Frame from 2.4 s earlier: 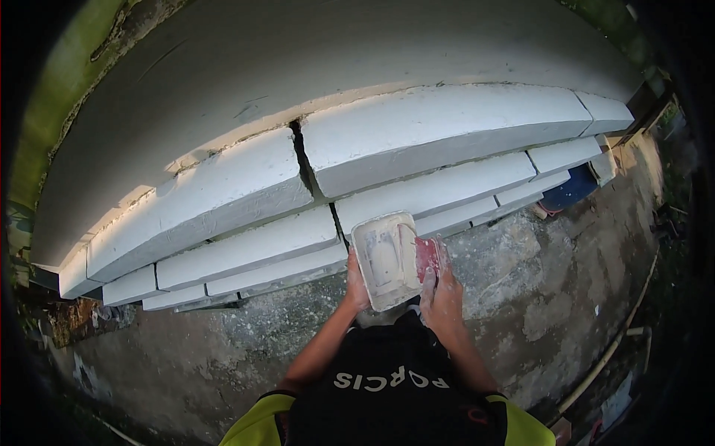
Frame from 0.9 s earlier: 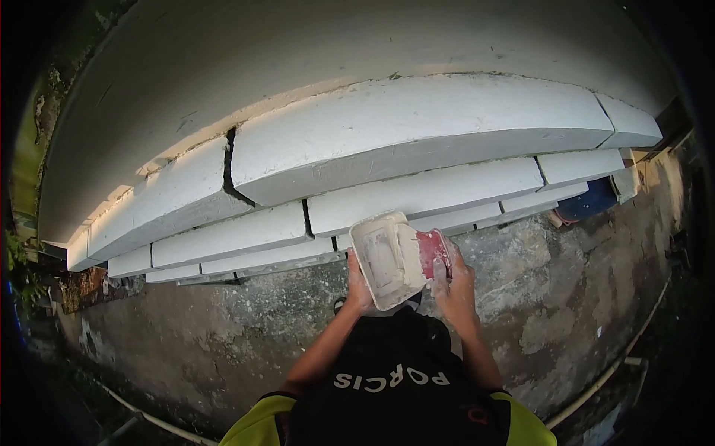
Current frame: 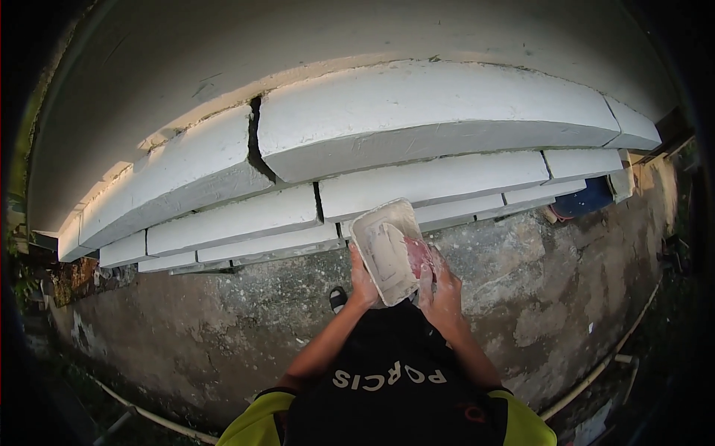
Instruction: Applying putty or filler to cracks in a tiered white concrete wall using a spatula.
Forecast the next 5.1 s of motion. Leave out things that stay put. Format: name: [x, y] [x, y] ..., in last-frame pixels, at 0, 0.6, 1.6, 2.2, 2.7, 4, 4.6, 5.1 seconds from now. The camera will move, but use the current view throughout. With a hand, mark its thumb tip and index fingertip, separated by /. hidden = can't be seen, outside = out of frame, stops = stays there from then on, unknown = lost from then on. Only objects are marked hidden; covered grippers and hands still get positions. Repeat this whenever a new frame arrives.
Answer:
white plastic putty tub: [388, 251] [365, 255] [373, 261] [369, 255] [367, 257] hidden hidden [424, 295]
red putty spatula: [409, 254] [367, 271] [381, 258] [370, 263] [366, 270] [508, 233] [524, 242] [554, 248]
left hand: [345, 247]/[376, 233] [321, 259]/[355, 240] [336, 245]/[371, 239] [324, 253]/[358, 239] [323, 257]/[354, 242] unknown
right hand: [424, 269]/[428, 250] [382, 283]/[386, 260] [394, 265]/[397, 243] [387, 278]/[389, 257] [386, 279]/[385, 261] [511, 247]/[518, 223] [525, 261]/[533, 241] [555, 265]/[564, 246]

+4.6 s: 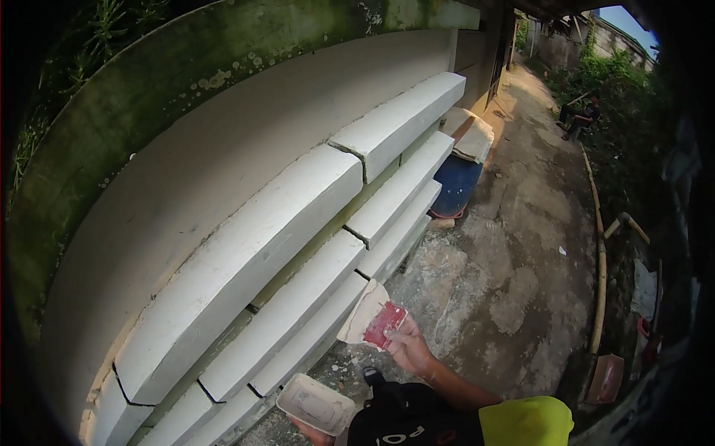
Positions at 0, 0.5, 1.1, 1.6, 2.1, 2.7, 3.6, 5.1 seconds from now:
white plastic putty tub: hidden [342, 406] [385, 312] [403, 270] [396, 282] [397, 285] [402, 292] [395, 286]
red putty spatula: [374, 319] [407, 300] [465, 55] [460, 49] [456, 44] [420, 46] [425, 41] [397, 52]
right hand: [386, 334]/[385, 309] [419, 313]/[420, 287] [467, 67]/[470, 51] [457, 63]/[459, 48] [453, 55]/[456, 41] [429, 65]/[426, 49] [432, 58]/[431, 43] [397, 82]/[398, 67]

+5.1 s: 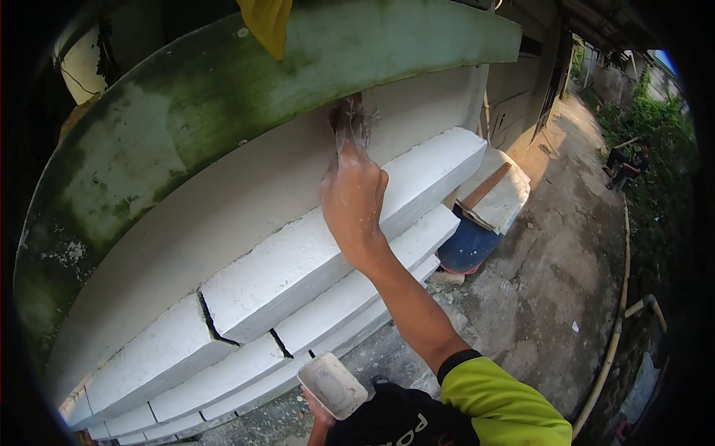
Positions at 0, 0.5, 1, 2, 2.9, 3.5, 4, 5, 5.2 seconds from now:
white plastic putty tub: [332, 386] [336, 385] [322, 394] [298, 401] [313, 396] [308, 398] [304, 395] [319, 395] [320, 394]
red putty spatula: [350, 115] [378, 127] [326, 177] [351, 180] [463, 122] [452, 115] [455, 119] [464, 112] [495, 108]
left hand: [300, 386]/[319, 369] [301, 384]/[324, 370] [291, 387]/[319, 376] [265, 391]/[290, 380] [278, 393]/[302, 377] [274, 395]/[296, 380] [271, 393]/[292, 378] [286, 396]/[305, 379] [286, 398]/[304, 381]
right hand: [343, 173]/[347, 144] [365, 167]/[368, 132] [316, 222]/[318, 173] [359, 220]/[366, 187] [476, 113]/[481, 115] [455, 88]/[471, 95] [466, 91]/[480, 100] [482, 90]/[490, 91] [505, 89]/[518, 87]

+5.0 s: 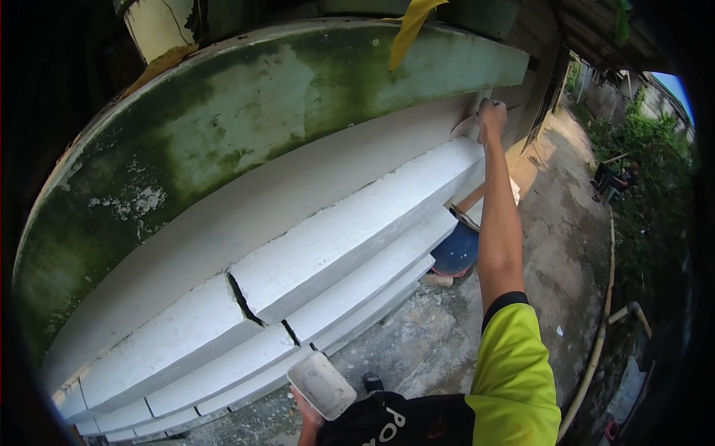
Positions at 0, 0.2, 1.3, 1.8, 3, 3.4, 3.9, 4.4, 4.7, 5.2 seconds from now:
white plastic putty tub: [322, 386] [322, 386] [325, 382] [329, 385] [330, 385] [332, 382] [350, 351] [373, 344] [368, 347] [362, 350]
red putty spatula: [467, 123] [495, 121] [494, 127] [491, 127] [428, 133] [469, 116] [442, 297] [397, 338] [387, 345] [382, 351]
left hand: [289, 387]/[307, 371] [289, 389]/[306, 372] [293, 384]/[309, 368] [296, 386]/[315, 371] [298, 384]/[317, 367] [299, 381]/[318, 364] [314, 348]/[340, 335] [337, 334]/[366, 324] [331, 338]/[357, 327] [325, 343]/[352, 332]
right hand: [486, 104]/[492, 106] [506, 105]/[517, 104] [487, 138]/[494, 125] [482, 142]/[492, 126] [433, 151]/[436, 126] [460, 140]/[470, 118] [463, 307]/[480, 278] [409, 350]/[411, 323] [401, 361]/[402, 332] [397, 358]/[401, 335]

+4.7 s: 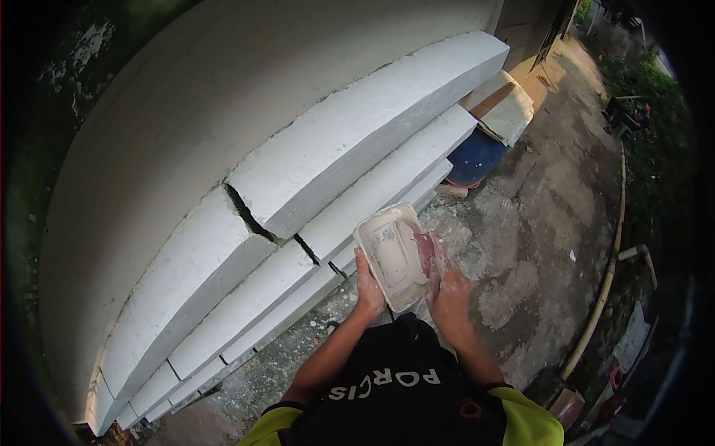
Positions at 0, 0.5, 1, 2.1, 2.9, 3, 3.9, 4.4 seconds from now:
white plastic putty tub: [394, 258] [389, 262] [395, 264] [394, 263] [359, 287] [358, 288] [355, 289] [366, 287]
red putty spatula: [418, 252] [413, 260] [413, 255] [416, 255] [514, 30] [507, 29] outside [494, 2]
left hand: [353, 251]/[380, 237] [347, 257]/[375, 242] [354, 259]/[378, 243] [359, 259]/[378, 243] [322, 285]/[342, 269] [321, 287]/[340, 269] [322, 295]/[336, 276] [332, 293]/[346, 273]
right hand: [434, 271]/[436, 235] [430, 268]/[434, 239] [427, 278]/[424, 246] [431, 262]/[434, 235] [538, 31]/[535, 31] [530, 23]/[528, 27] outside/[508, 1] outside/[513, 5]

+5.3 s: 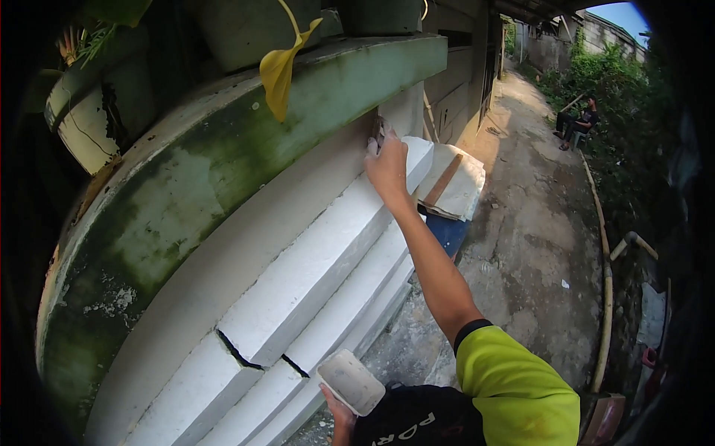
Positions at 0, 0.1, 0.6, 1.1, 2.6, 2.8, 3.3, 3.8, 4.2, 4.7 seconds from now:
white plastic putty tub: [351, 382] [348, 384] [345, 379] [355, 369] hidden [365, 363] [363, 363] [363, 365] [368, 349] [384, 316]
red putty spatula: [379, 129] [357, 148] [358, 148] [351, 146] [404, 129] [360, 144] [359, 144] [362, 143] [416, 206] [408, 302]
left hand: [319, 386]/[334, 368] [316, 386]/[334, 369] [313, 382]/[331, 365] [324, 372]/[341, 356] unknown
right hand: [374, 144]/[381, 123] [358, 169]/[360, 145] [357, 163]/[358, 150] [349, 168]/[347, 148] [392, 159]/[399, 131] [353, 176]/[355, 151] [354, 191]/[359, 158] [358, 184]/[363, 153] [440, 225]/[441, 206] [419, 303]/[413, 285]

